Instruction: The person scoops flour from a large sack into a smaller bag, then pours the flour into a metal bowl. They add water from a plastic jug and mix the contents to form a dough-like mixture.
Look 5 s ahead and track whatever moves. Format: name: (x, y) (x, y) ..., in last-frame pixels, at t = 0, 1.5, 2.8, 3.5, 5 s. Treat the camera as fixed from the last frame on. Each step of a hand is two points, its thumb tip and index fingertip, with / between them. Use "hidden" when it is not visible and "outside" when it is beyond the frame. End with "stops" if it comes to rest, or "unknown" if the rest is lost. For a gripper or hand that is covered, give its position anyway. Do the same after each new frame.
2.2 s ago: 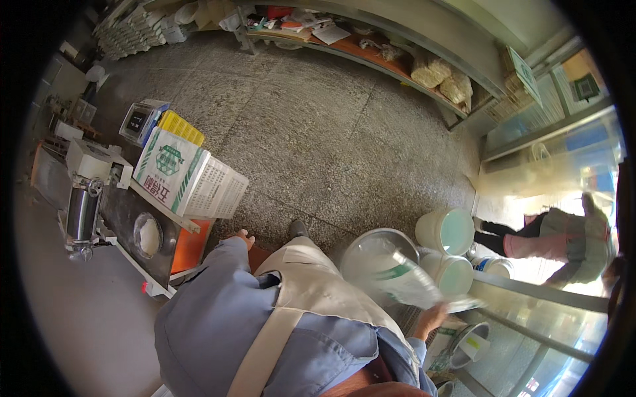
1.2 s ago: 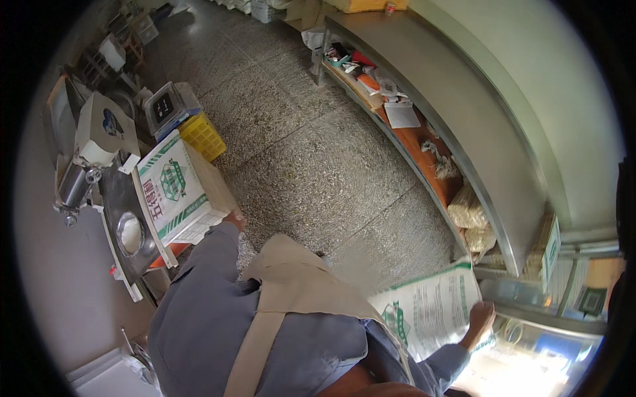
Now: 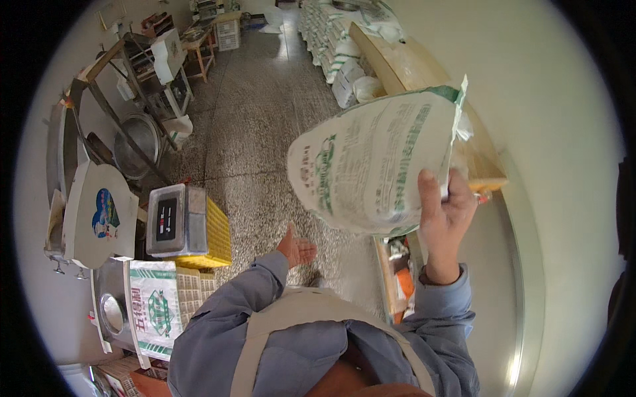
white and green flour sack: (373, 164) (300, 43) (339, 7) (357, 11) hidden
left hand: (288, 224)/(306, 241) (259, 42)/(263, 42) outside outside (392, 176)/(394, 180)
right hand: (426, 171)/(428, 188) (355, 29)/(352, 31) (362, 18)/(364, 19) (345, 24)/(345, 26) (330, 125)/(329, 127)

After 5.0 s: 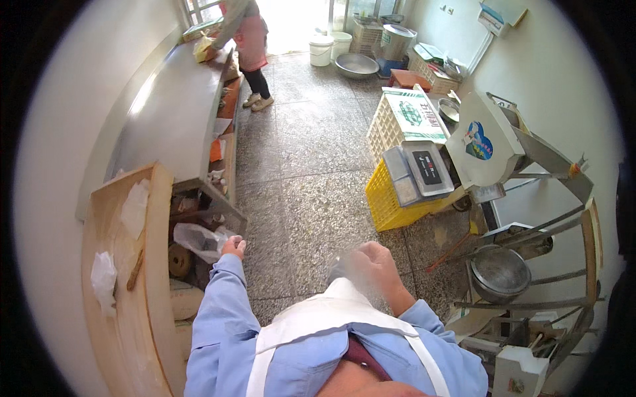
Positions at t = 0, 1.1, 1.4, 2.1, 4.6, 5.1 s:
metal bowl with yellow mixture: hidden hidden hidden outside (388, 6) (392, 3)
left hand: (242, 244)/(239, 241) (279, 128)/(277, 129) (289, 112)/(287, 115) (309, 77)/(308, 80) unknown
right hand: (356, 254)/(355, 256) (362, 76)/(361, 79) (372, 59)/(372, 61) (371, 36)/(371, 38) (393, 18)/(393, 21) (398, 17)/(397, 19)

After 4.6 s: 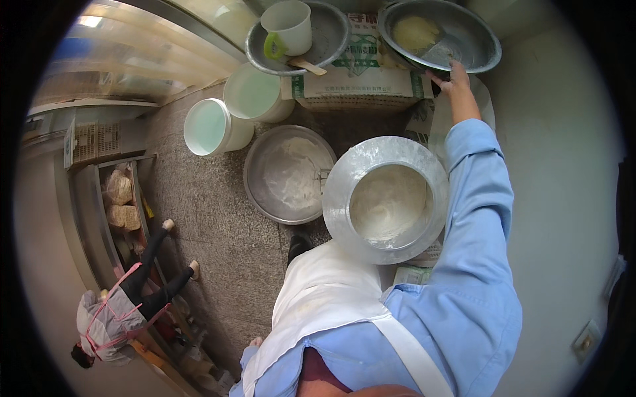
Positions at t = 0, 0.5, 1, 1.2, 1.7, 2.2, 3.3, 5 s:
metal bowl with yellow mixture: (439, 36) (463, 59) (414, 318) (394, 353) (406, 373) (414, 381) (420, 380) (415, 392)
right hand: (448, 59)/(446, 61) (465, 91)/(461, 87) (445, 270)/(448, 255) (425, 299)/(430, 286) (411, 330)/(415, 318) (411, 328)/(412, 320) (415, 330)/(418, 321) (388, 323)/(388, 311)

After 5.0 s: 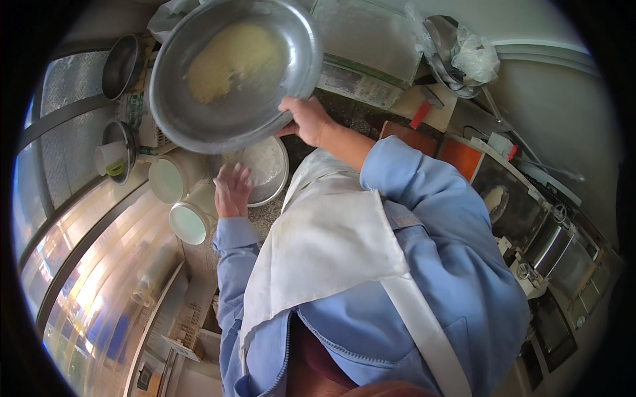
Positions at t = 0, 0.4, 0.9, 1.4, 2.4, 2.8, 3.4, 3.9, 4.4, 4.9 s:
metal bowl with yellow mixture: (237, 73) (204, 103) (186, 111) (171, 114) (165, 134) (166, 126) (153, 165) (157, 202) (160, 217) (175, 235)
left hand: (216, 185)/(228, 172) (214, 166)/(217, 161) (200, 179)/(201, 176) (188, 178)/(190, 179) (188, 196)/(188, 194) (189, 190)/(188, 187) (188, 217)/(188, 213) (198, 238)/(197, 225) (203, 248)/(200, 235) (219, 259)/(217, 253)
right hand: (285, 102)/(278, 99) (261, 129)/(258, 128) (480, 98)/(490, 94) (466, 106)/(475, 110) (425, 25)/(431, 34) (420, 51)/(420, 51) (418, 58)/(407, 58) (410, 56)/(398, 59) (410, 52)/(396, 60) (403, 62)/(399, 59)

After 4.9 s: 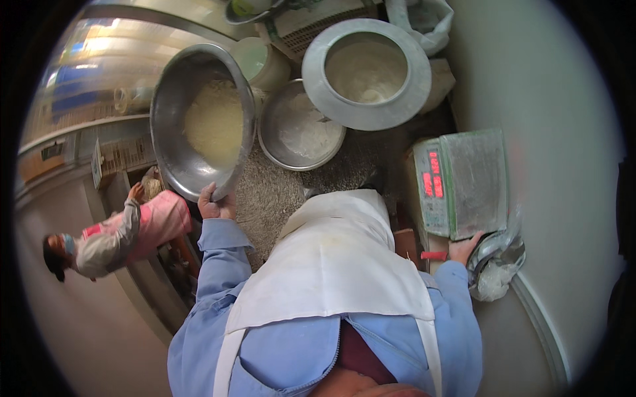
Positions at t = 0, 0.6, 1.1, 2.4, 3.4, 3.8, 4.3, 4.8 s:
metal bowl with yellow mixture: (203, 123) (206, 200) (209, 223) (210, 224) (214, 206) (219, 203) (217, 219) (221, 224)
left hand: (211, 185)/(213, 176) (221, 241)/(220, 240) (224, 259)/(224, 257) (231, 258)/(232, 256) (232, 244)/(232, 243) (232, 243)/(233, 241) (234, 258)/(234, 257) (235, 259)/(235, 258)
right hand: (472, 232)/(471, 223) (459, 218)/(456, 222) (385, 196)/(384, 196) (320, 124)/(323, 125) (315, 142)/(317, 144) (289, 114)/(293, 112) (254, 22)/(260, 20) (245, 13)/(249, 15)

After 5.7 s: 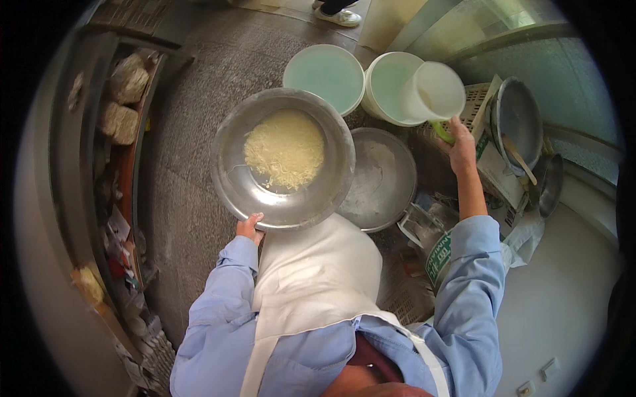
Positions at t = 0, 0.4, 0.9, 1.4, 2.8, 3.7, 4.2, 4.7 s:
metal bowl with yellow mixture: (283, 159) (313, 174) (322, 172) (335, 171) (342, 156) (347, 157) (347, 158) (349, 162)
plastic jug with green handle: (433, 93) (465, 134) (469, 141) (453, 137) (441, 160) (424, 151) (425, 129) (459, 135)
left hand: (259, 216)/(259, 212) (270, 227)/(271, 226) (271, 227)/(272, 223) (275, 226)/(276, 226) (308, 208)/(312, 201) (318, 207)/(319, 200) (317, 206)/(318, 201) (313, 212)/(313, 208)
right hand: (458, 118)/(449, 121) (475, 154)/(481, 161) (458, 150)/(467, 150) (450, 143)/(461, 147) (477, 171)/(484, 165) (415, 176)/(425, 172) (438, 157)/(450, 150) (449, 146)/(457, 141)

